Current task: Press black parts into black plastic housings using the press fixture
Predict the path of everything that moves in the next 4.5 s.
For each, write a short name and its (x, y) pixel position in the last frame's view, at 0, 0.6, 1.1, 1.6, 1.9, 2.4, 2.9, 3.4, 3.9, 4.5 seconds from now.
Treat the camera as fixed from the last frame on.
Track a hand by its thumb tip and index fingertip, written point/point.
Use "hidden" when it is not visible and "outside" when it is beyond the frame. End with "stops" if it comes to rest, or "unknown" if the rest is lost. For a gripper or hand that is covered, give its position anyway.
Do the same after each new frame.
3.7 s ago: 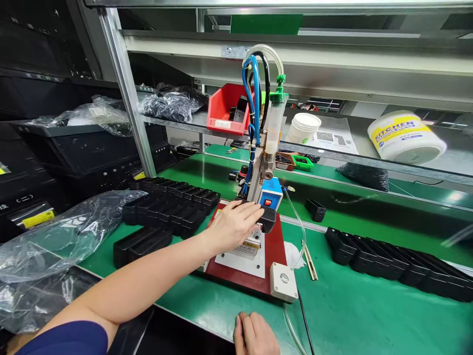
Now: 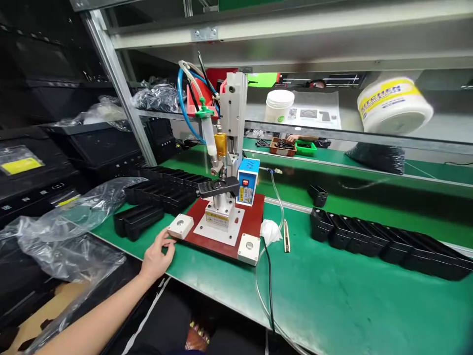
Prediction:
black hollow plastic housing: hidden (278, 287) (193, 244) (196, 240) (213, 199) (219, 181) (218, 181) (218, 180) (219, 181) (218, 176)
left hand: (172, 243)/(170, 230) (157, 249)/(155, 244) (166, 237)/(169, 250) (187, 263)/(188, 227) (211, 211)/(200, 192) (217, 184)/(210, 177) (204, 171)/(214, 173) (205, 172)/(216, 171) (206, 173)/(216, 173) (205, 169)/(211, 168)

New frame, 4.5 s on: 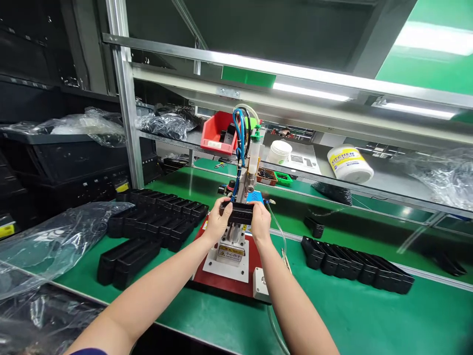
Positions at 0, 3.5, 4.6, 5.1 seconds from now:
right hand: (256, 204)/(247, 206) (179, 324)/(183, 290) (200, 323)/(207, 287) (201, 314)/(215, 280)

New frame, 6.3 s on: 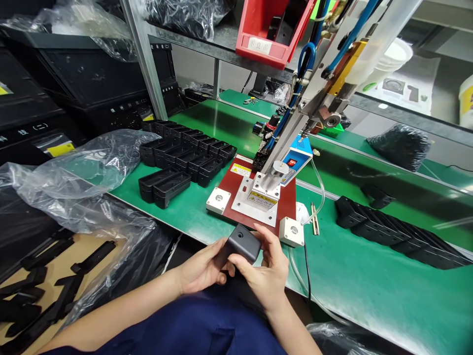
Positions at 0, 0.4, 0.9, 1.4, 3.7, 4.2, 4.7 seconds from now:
black ribbed plastic part: (238, 248) (240, 248) (237, 254) (237, 254) (285, 169) stops
left hand: (222, 244)/(235, 245) (240, 285)/(242, 267) (242, 272)/(239, 269) (225, 254)/(233, 237) (266, 162)/(267, 147) (160, 223)/(166, 221) (171, 232)/(174, 232)
right hand: (232, 255)/(256, 226) (244, 250)/(256, 223) (269, 235)/(250, 223) (268, 247)/(255, 228) (304, 172)/(306, 163) (238, 247)/(237, 246) (235, 244)/(235, 242)

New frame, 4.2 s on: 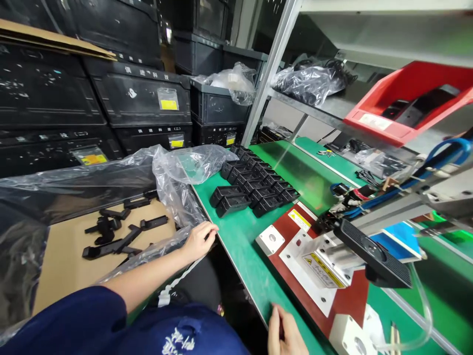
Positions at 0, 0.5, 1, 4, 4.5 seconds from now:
left hand: (215, 231)/(219, 232) (215, 243)/(216, 245) (217, 246)/(218, 248) unknown
right hand: (275, 310)/(272, 306) (270, 303)/(270, 299) (270, 301)/(270, 298) (271, 303)/(270, 297) (270, 306)/(268, 300)

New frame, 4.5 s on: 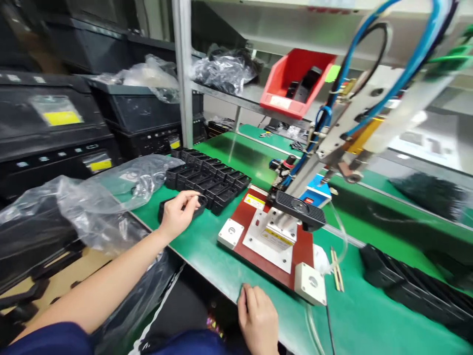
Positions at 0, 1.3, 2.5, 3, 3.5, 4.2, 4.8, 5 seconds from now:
black ribbed plastic part: (299, 209) (311, 215) (302, 212) stops
left hand: (195, 199)/(197, 195) (312, 209)/(312, 201) (230, 239)/(240, 232) (230, 237)/(237, 234) (231, 236)/(237, 233) (229, 236)/(236, 228) stops
right hand: (245, 293)/(243, 288) (249, 296)/(246, 291) (257, 300)/(252, 295) (308, 302)/(316, 291) (302, 290)/(318, 284) (302, 285)/(328, 279) (302, 285)/(317, 279) (302, 286)/(317, 279)

